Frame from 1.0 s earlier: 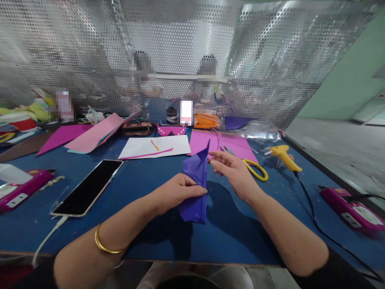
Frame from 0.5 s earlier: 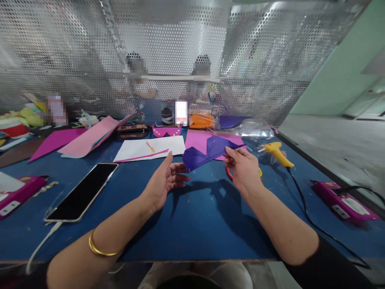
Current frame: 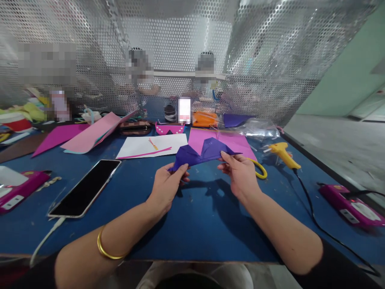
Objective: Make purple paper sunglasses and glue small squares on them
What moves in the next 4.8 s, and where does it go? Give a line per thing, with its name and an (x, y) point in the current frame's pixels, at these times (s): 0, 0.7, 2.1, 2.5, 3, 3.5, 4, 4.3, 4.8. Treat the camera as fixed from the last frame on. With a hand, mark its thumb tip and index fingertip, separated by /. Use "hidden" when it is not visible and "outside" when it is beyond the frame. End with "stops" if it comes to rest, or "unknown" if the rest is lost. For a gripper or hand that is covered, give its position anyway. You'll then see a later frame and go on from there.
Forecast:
purple paper sunglasses: (200, 155) (196, 164) (199, 173) (198, 174) (199, 173) (198, 170) (197, 172) stops
left hand: (191, 164)/(188, 170) (178, 152)/(178, 155) (181, 170)/(182, 172) (180, 170)/(181, 174) (177, 160)/(176, 166) (179, 169)/(180, 169) (174, 160)/(172, 169) (179, 165)/(178, 168) (177, 166)/(179, 165)
right hand: (220, 151)/(225, 158) (219, 153)/(227, 161) (218, 163)/(215, 165) (218, 163)/(216, 166) (223, 157)/(220, 158) (217, 162)/(214, 163) (225, 154)/(223, 156) (220, 160)/(218, 160) (217, 164)/(215, 167)

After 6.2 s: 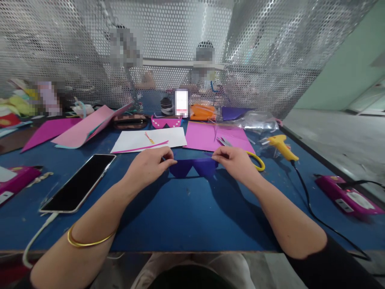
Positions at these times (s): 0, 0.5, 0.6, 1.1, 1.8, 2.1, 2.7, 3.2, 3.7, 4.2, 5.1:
purple paper sunglasses: (193, 165) (193, 161) (194, 161) (190, 162) (192, 162) (192, 164) (193, 170) (191, 168) (190, 170) (191, 171) (200, 170)
left hand: (175, 160)/(171, 163) (175, 160)/(172, 159) (175, 160)/(172, 160) (178, 160)/(174, 161) (175, 156)/(179, 152) (174, 154)/(176, 160) (172, 169)/(180, 167) (173, 165)/(183, 164) (163, 151)/(167, 151) (174, 167)/(178, 167) (190, 165)/(187, 171)
right hand: (214, 157)/(214, 161) (215, 154)/(216, 151) (215, 154)/(216, 151) (211, 155)/(213, 156) (211, 155)/(210, 157) (210, 159)/(211, 163) (210, 159)/(209, 165) (207, 160)/(207, 165) (222, 145)/(220, 149) (212, 163)/(211, 166) (223, 159)/(219, 160)

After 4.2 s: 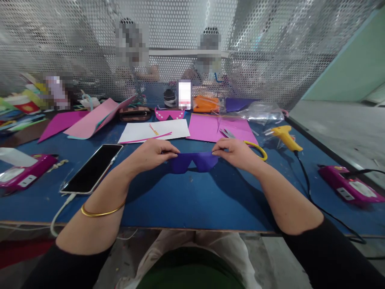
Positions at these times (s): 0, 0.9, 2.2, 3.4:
purple paper sunglasses: (193, 160) (202, 160) (191, 182) (191, 184)
left hand: (177, 155)/(181, 156) (192, 155)/(190, 160) (184, 203)/(196, 191) (201, 206)/(202, 197)
right hand: (213, 152)/(213, 155) (224, 148)/(221, 149) (223, 182)/(221, 181) (284, 143)/(287, 137)

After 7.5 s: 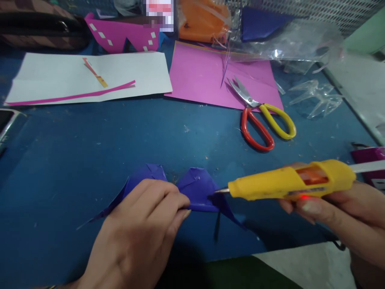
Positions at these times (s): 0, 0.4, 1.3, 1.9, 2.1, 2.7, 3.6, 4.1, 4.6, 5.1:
purple paper sunglasses: (176, 187) (175, 197) (176, 197) (175, 196) (174, 196) (171, 202) (170, 207) (167, 211) (167, 210) (175, 215)
yellow hot glue gun: (298, 181) (296, 191) (297, 195) (295, 194) (294, 193) (296, 180) (222, 184) stops
left hand: (180, 203)/(190, 209) (195, 234)/(199, 220) (208, 248)/(208, 217) (211, 253)/(212, 215) (211, 250)/(213, 213) (133, 228)/(149, 207) (155, 213)/(163, 208) (156, 211)/(162, 211) (150, 218)/(161, 210) (161, 243)/(168, 222)
right hand: (288, 201)/(290, 212) (294, 210)/(277, 222) (294, 210)/(270, 223) (291, 207)/(268, 219) (290, 207)/(266, 217) (293, 193)/(264, 200) (223, 196)/(245, 216) (219, 202)/(229, 215) (219, 200)/(228, 212) (221, 201)/(234, 216)

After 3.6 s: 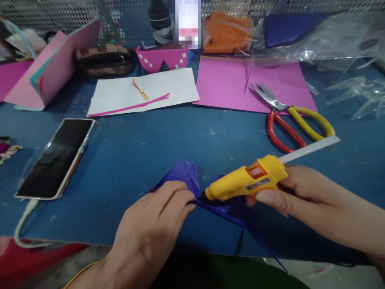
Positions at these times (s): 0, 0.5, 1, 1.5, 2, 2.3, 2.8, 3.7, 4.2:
purple paper sunglasses: (202, 197) (200, 198) (200, 198) (206, 204) stops
yellow hot glue gun: (250, 180) (250, 182) (250, 181) (250, 181) (255, 179) (257, 174) (256, 169) (222, 163) (220, 162)
left hand: (189, 200)/(194, 198) (192, 197)/(192, 201) (187, 202)/(191, 200) (193, 227)/(199, 210) (195, 225)/(199, 207) (196, 230)/(201, 211) (176, 216)/(184, 208) (171, 200)/(176, 186) (170, 199)/(176, 188)
right hand: (254, 188)/(275, 213) (249, 195)/(258, 210) (249, 192)/(257, 207) (251, 193)/(263, 212) (256, 191)/(273, 212) (257, 184)/(257, 201) (258, 180)/(249, 196) (218, 169)/(223, 189) (217, 168)/(224, 190)

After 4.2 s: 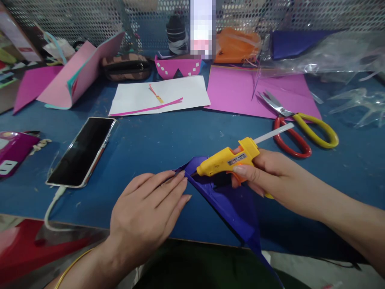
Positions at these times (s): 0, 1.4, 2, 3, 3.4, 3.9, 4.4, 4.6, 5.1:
yellow hot glue gun: (232, 159) (240, 165) (255, 163) (254, 156) (256, 154) (258, 155) (257, 155) (259, 156) (257, 153)
left hand: (185, 191)/(189, 182) (191, 200)/(195, 185) (192, 203)/(197, 185) (197, 213)/(200, 186) (197, 213)/(205, 191) (202, 220)/(209, 198) (207, 228)/(218, 208) (222, 241)/(232, 224) (223, 244)/(235, 230)
right hand: (230, 164)/(235, 185) (240, 170)/(242, 189) (252, 169)/(250, 191) (254, 159)/(243, 172) (256, 157)/(245, 171) (254, 160)/(245, 177) (257, 156)/(246, 169) (258, 157)/(247, 169) (258, 154)/(243, 167)

